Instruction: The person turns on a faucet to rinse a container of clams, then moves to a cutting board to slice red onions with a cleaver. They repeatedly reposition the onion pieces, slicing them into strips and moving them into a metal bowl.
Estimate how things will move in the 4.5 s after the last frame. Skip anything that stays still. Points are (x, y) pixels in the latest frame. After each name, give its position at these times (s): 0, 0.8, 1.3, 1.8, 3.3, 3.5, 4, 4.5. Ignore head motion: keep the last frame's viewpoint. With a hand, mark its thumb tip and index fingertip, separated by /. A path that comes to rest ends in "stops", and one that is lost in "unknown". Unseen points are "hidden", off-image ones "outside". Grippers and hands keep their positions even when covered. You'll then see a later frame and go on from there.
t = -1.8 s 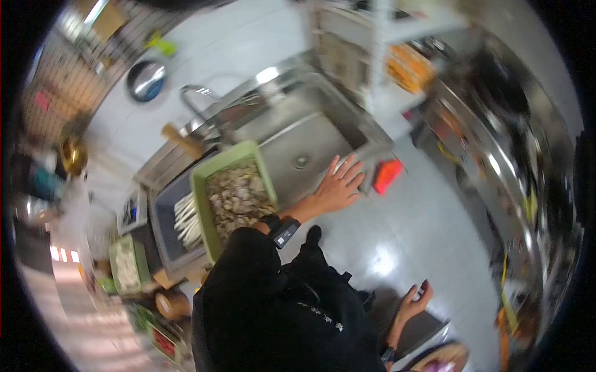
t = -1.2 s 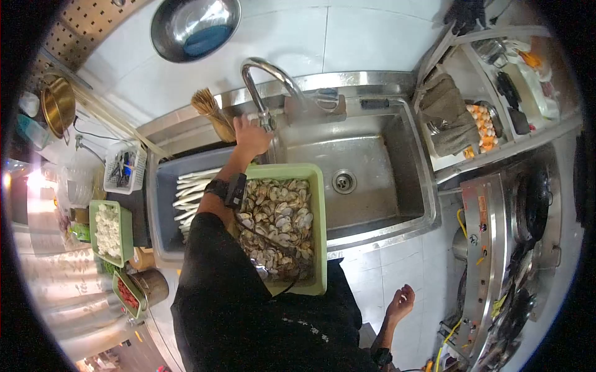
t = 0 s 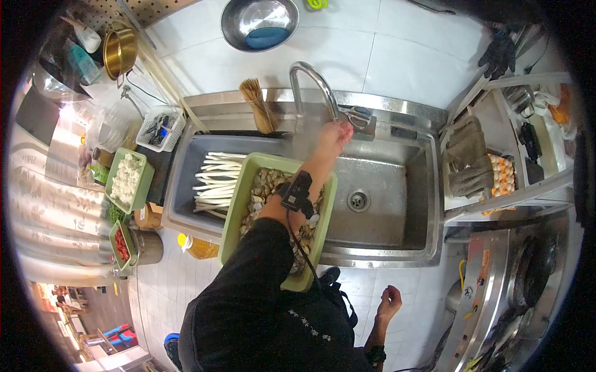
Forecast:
chrome faucet handle: (300, 130) (286, 118) (303, 119) hidden hidden hidden hidden hidden
left hand: (338, 122)/(342, 121) (291, 129)/(277, 116) (307, 119)/(297, 105) (459, 260)/(466, 254) outside outside outside outside
right hand: (386, 290)/(388, 286) (378, 293)/(381, 290) (386, 309)/(388, 304) outside outside outside outside outside

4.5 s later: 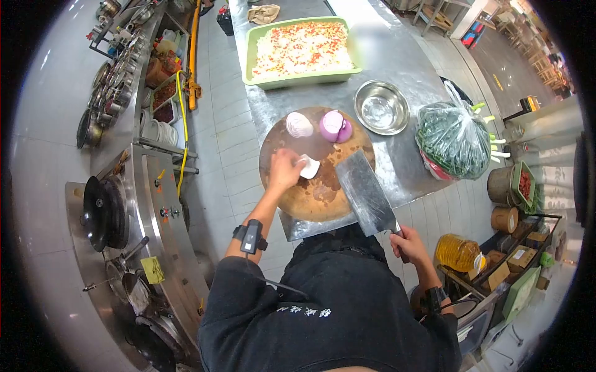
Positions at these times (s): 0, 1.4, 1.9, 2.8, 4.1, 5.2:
steel cleaver: (369, 197) (358, 191) (358, 190) (347, 207) (332, 205) (327, 210)
red onion wedge: (308, 166) (308, 193) (309, 197) (308, 194) (302, 191) (302, 202)
left hand: (302, 163)/(296, 161) (309, 199)/(301, 183) (311, 205)/(306, 191) (302, 206)/(307, 192) (299, 207)/(303, 196) (296, 208)/(298, 198)
right hand: (390, 236)/(394, 240) (386, 225)/(390, 219) (389, 219)/(394, 212) (387, 228)/(389, 229) (369, 225)/(374, 224) (373, 231)/(380, 232)

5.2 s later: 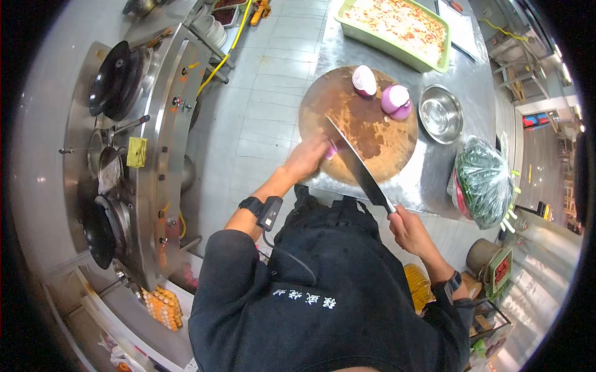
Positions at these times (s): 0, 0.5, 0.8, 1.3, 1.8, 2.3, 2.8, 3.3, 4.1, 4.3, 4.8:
steel cleaver: (359, 168) (353, 167) (352, 167) (350, 169) (352, 172) (347, 170) (363, 171) (366, 180) (359, 169) (355, 173) (465, 158)
red onion wedge: (331, 151) (332, 147) (332, 147) (333, 144) (332, 144) (335, 139) (330, 142) (343, 138) (326, 137) (323, 134) (458, 105)
left hand: (321, 153)/(329, 144) (322, 153)/(327, 145) (322, 153)/(325, 146) (319, 154)/(324, 148) (318, 154)/(322, 148) (317, 154)/(321, 148) (314, 137)/(315, 133) (333, 147)/(337, 143) (340, 144)/(336, 126) (338, 140)/(335, 125) (459, 115)/(459, 112)
right hand: (388, 214)/(391, 219) (383, 211)/(386, 216) (383, 212)/(384, 216) (378, 211)/(381, 216) (383, 216)/(384, 221) (375, 214)/(378, 217) (390, 218)/(394, 223) (394, 226)/(404, 217) (371, 208)/(370, 217) (366, 209)/(368, 219) (448, 201)/(442, 209)

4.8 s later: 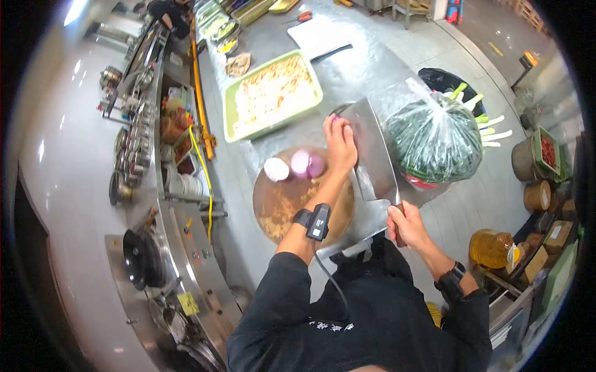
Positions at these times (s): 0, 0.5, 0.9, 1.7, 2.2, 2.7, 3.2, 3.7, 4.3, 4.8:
steel cleaver: (374, 158) (368, 157) (324, 205) (294, 240) (296, 235) (298, 228) (314, 219) (314, 218) (326, 207) (316, 223)
red onion half: (277, 169) (280, 169) (284, 192) (278, 211) (287, 216) (279, 216) (280, 219) (287, 222) (275, 214) (267, 224)
red onion wedge: (337, 122) (348, 140) stops
left hand: (345, 129)/(345, 124) (273, 156)/(261, 151) (282, 192)/(269, 184) (283, 221)/(267, 209) (291, 224)/(279, 214) (287, 220)/(271, 210) (289, 224)/(275, 209) (296, 228)/(283, 212) (284, 216)/(266, 199) (287, 217)/(286, 201)
right hand: (389, 207)/(390, 217) (389, 215)/(391, 222) (359, 249)/(365, 250) (341, 268)/(345, 258) (339, 265)/(349, 259) (338, 262)/(341, 254) (351, 241)/(360, 246) (348, 238)/(358, 242) (357, 232)/(360, 238) (349, 249)/(351, 254)

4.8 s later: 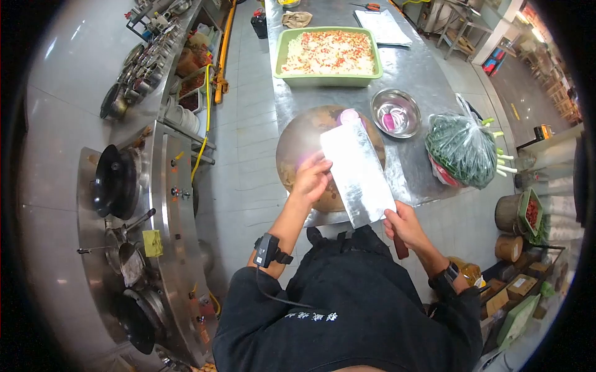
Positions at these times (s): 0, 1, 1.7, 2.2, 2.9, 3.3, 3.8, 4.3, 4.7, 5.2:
steel cleaver: (359, 177) (508, 242) (497, 184) (369, 183) (363, 174) (364, 171) (360, 174) stops
red onion half: (303, 165) hidden hidden (308, 160) (319, 172) stops
left hand: (329, 163)/(330, 148) (520, 112)/(521, 117) (426, 83)/(420, 74) (309, 169)/(304, 152) (315, 184)/(321, 161) (316, 186)/(327, 163) (315, 186)/(327, 162) stops
right hand: (385, 211)/(386, 216) (494, 269)/(491, 271) (494, 227)/(492, 226) (395, 226)/(391, 210) (396, 208)/(392, 185) (395, 201)/(395, 198) (390, 202)/(396, 205) (390, 198)/(395, 200) (392, 198)/(393, 199) (394, 202)/(395, 201)

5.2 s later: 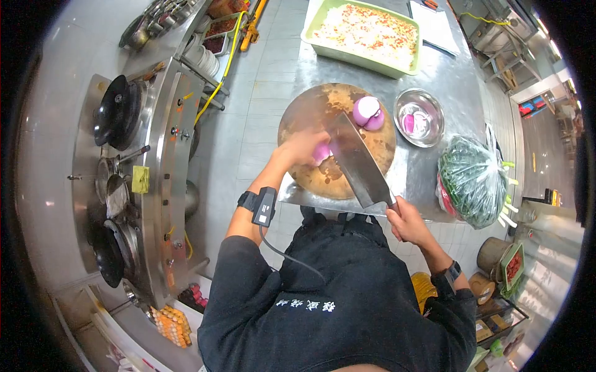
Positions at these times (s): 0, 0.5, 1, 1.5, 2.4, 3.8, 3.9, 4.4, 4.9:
steel cleaver: (360, 166) (352, 165) (349, 163) (350, 164) (353, 163) (339, 164) stops
left hand: (314, 165)/(328, 142) (313, 165)/(324, 141) (314, 164)/(325, 142) (312, 164)/(323, 142) (312, 163)/(320, 141) (311, 162)/(316, 142) stops
right hand: (386, 211)/(388, 210) (374, 210)/(377, 208) (370, 206)/(375, 204) (376, 211)/(380, 207) (378, 213)/(382, 204) (364, 209)/(370, 200) stops

